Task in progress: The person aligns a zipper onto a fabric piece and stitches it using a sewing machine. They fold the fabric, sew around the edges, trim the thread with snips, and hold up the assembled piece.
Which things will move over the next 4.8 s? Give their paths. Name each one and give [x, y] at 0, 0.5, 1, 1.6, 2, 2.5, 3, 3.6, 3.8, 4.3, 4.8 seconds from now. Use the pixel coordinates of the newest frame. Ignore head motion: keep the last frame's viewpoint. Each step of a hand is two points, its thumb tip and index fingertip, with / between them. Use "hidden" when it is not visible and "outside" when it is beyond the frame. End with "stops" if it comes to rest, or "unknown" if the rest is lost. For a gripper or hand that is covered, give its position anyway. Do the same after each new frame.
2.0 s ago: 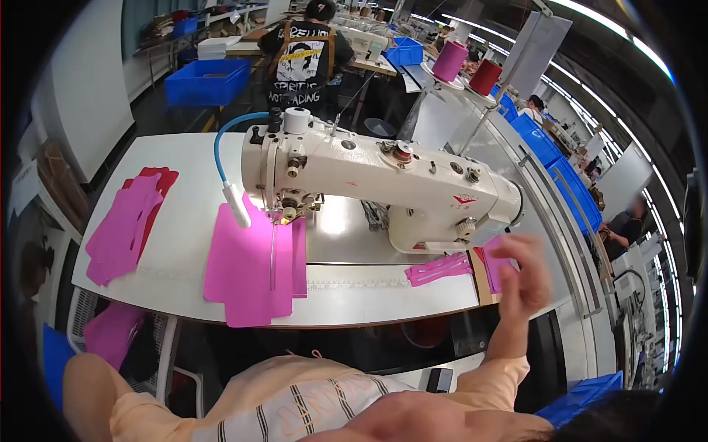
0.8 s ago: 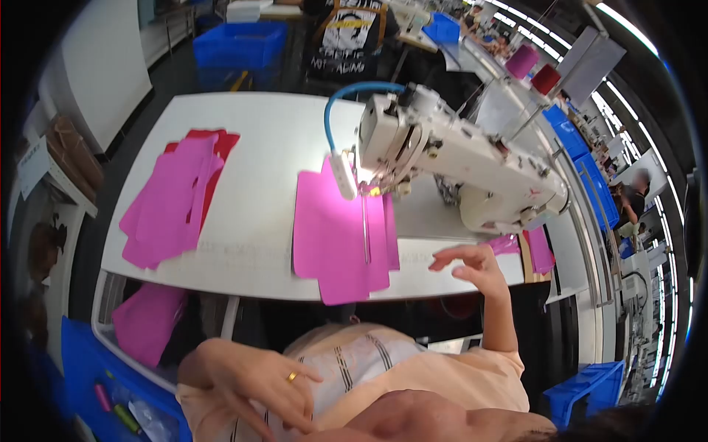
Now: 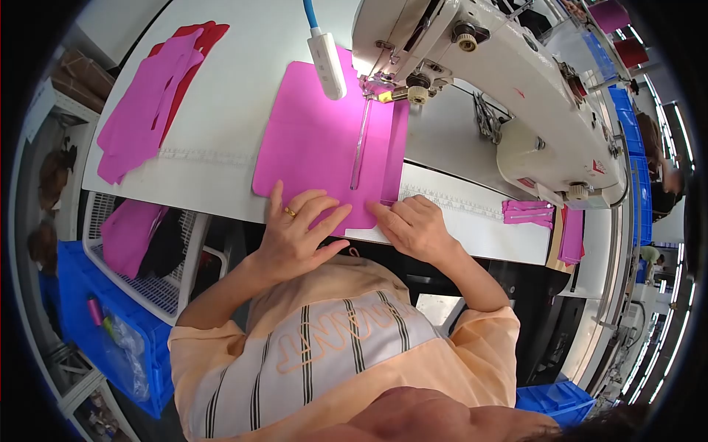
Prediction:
pink fabric panel with zipper: [330, 149] [331, 139] [344, 119] [362, 132] [338, 120] [330, 146] stops
left hand: [337, 240]/[346, 209] [327, 199]/[336, 185] [325, 136]/[337, 125] [330, 129]/[343, 112] [326, 159]/[336, 146] [330, 213]/[337, 199] [336, 208]/[341, 196] [337, 212]/[344, 197] [340, 219]/[349, 195] [343, 231]/[349, 197] [346, 241]/[344, 202]
right hand: [383, 220]/[373, 205] [386, 207]/[393, 194] [365, 191]/[357, 178] [360, 203]/[353, 193] [359, 213]/[352, 195] [345, 237]/[348, 220] [345, 236]/[350, 221] [345, 237]/[349, 223] [347, 236]/[351, 221] [384, 224]/[381, 205] [364, 210]/[353, 185]

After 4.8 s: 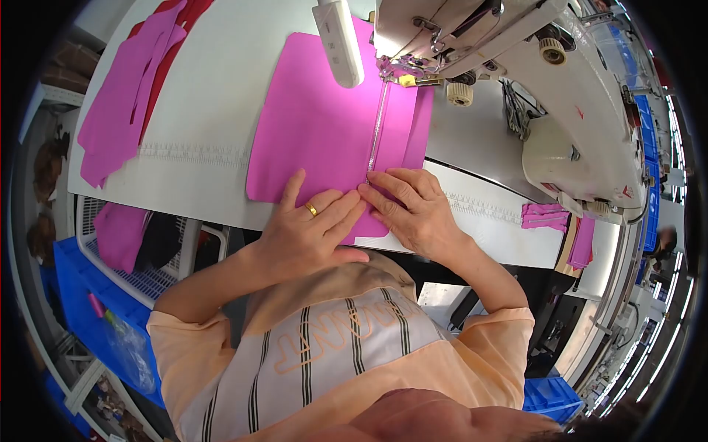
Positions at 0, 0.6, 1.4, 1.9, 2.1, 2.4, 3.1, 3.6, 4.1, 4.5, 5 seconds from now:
pink fabric panel with zipper: [337, 133] [351, 139] [353, 136] [352, 134] [352, 132] [351, 132] [352, 131] [352, 127] [351, 124] [351, 115] [353, 103]
left hand: [356, 251]/[355, 207] [353, 133]/[373, 123] [365, 150]/[377, 128] [366, 151]/[375, 126] [364, 150]/[377, 123] [366, 148]/[377, 123] [364, 146]/[378, 121] [365, 143]/[377, 118] [365, 149]/[375, 123] [365, 143]/[376, 115] [371, 128]/[379, 102]
right hand: [377, 215]/[366, 188] [372, 216]/[365, 190] [380, 214]/[371, 188] [380, 214]/[371, 188] [379, 214]/[370, 187] [380, 213]/[371, 187] [380, 212]/[371, 187] [380, 208]/[371, 182] [381, 206]/[372, 178] [381, 198]/[370, 169] [381, 186]/[373, 155]

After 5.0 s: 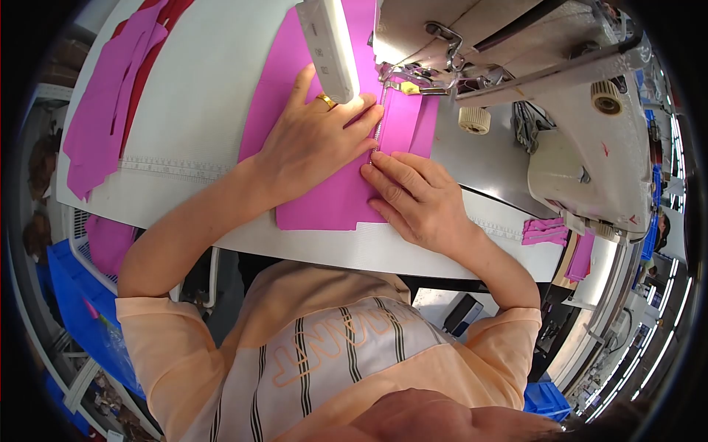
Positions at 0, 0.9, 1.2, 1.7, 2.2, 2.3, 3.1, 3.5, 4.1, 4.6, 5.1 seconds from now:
pink fabric panel with zipper: [347, 113] [354, 90] [354, 86] [356, 78] [356, 75] [357, 73] [356, 67] [355, 63] [353, 55] stops
left hand: [367, 141]/[378, 111] [361, 123]/[373, 104] [357, 122]/[373, 102] [361, 126]/[374, 103] [365, 144]/[371, 107] [364, 143]/[370, 109] [370, 146]/[372, 112] [369, 140]/[373, 106] [370, 130]/[374, 103] [372, 140]/[373, 103] [370, 130]/[375, 99]
right hand: [376, 205]/[368, 173] [379, 176]/[373, 142] [380, 166]/[375, 136] [384, 160]/[377, 126] [384, 153]/[379, 123] [384, 150]/[380, 119] [389, 141]/[388, 106] [389, 137]/[391, 112] [389, 134]/[389, 114] [390, 134]/[390, 112] [417, 125]/[416, 113]

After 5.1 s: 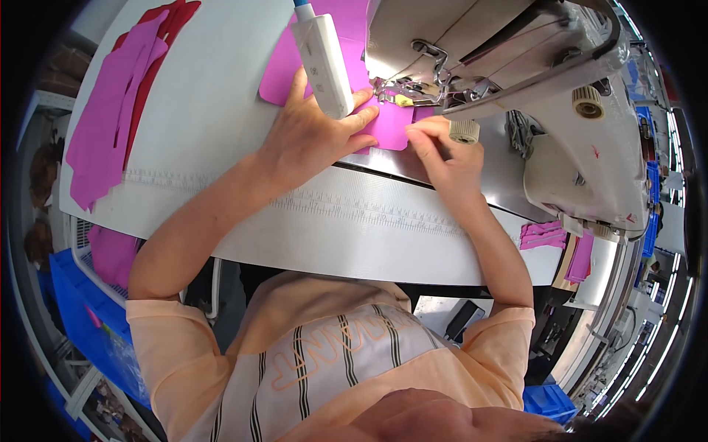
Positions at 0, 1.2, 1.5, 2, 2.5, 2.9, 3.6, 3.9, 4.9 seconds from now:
pink fabric panel with zipper: [347, 66] [344, 58] [345, 55] [343, 52] [341, 49] [340, 51] [346, 69] [431, 117] [430, 124]
left hand: [366, 142]/[371, 112] [368, 136]/[371, 110] [368, 134]/[371, 111] [367, 131]/[372, 108] [368, 131]/[374, 105] [370, 130]/[374, 107] [384, 135]/[393, 130] [343, 126]/[352, 123] [346, 122]/[372, 107]
right hand: [412, 135]/[410, 123] [679, 202]/[684, 190] [651, 189]/[644, 190] [651, 200]/[642, 202] [648, 224]/[642, 214] [643, 234]/[641, 219] [649, 214]/[645, 208] stops

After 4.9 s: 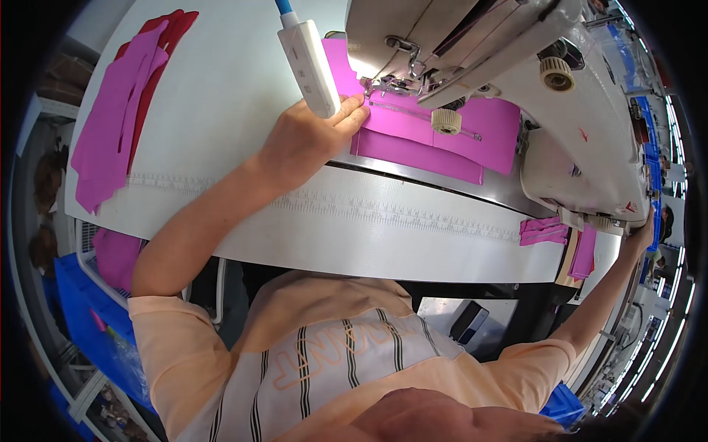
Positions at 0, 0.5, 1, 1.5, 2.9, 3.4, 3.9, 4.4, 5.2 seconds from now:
pink fabric panel with zipper: [420, 122] [422, 124] [421, 122] [421, 123] [439, 122] [437, 121] [434, 122] [419, 150] [423, 146]
left hand: [339, 123]/[363, 108] [337, 122]/[362, 106] [335, 122]/[362, 107] [337, 122]/[360, 108] [344, 125]/[363, 111] [345, 125]/[363, 109] [351, 119]/[359, 102] [354, 163]/[363, 148] [371, 130]/[357, 127]
right hand: [650, 209]/[647, 204] [651, 205]/[646, 201] [652, 202]/[647, 198] [652, 208]/[644, 202] [650, 211]/[640, 203] [637, 228]/[630, 214] [432, 156]/[446, 120] [380, 257]/[382, 227] [366, 209]/[368, 169]

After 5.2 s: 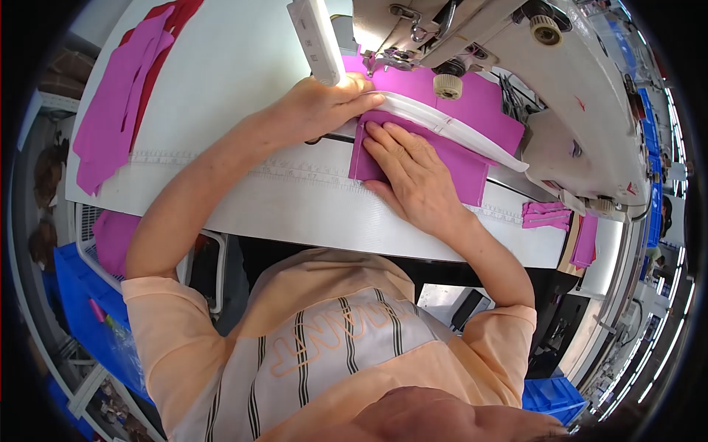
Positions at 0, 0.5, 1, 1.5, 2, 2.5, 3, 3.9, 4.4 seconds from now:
pink fabric panel with zipper: [426, 122] [436, 126] [430, 139] [421, 98] [424, 96] [426, 97] [425, 100] [426, 99] [426, 93]
left hand: [375, 105]/[361, 104] [357, 127]/[381, 113] [351, 143]/[370, 135] [344, 95]/[365, 87] [342, 97]/[363, 87] [348, 96]/[360, 91] [340, 94]/[358, 88] [353, 97]/[366, 84] [350, 95]/[364, 84]
right hand: [369, 185]/[371, 143] [366, 200]/[363, 164] [503, 123]/[493, 117] [480, 71]/[483, 64] [664, 182]/[668, 186] [650, 206]/[645, 194] [652, 191]/[646, 189] [647, 212]/[644, 200] [647, 213]/[643, 200]

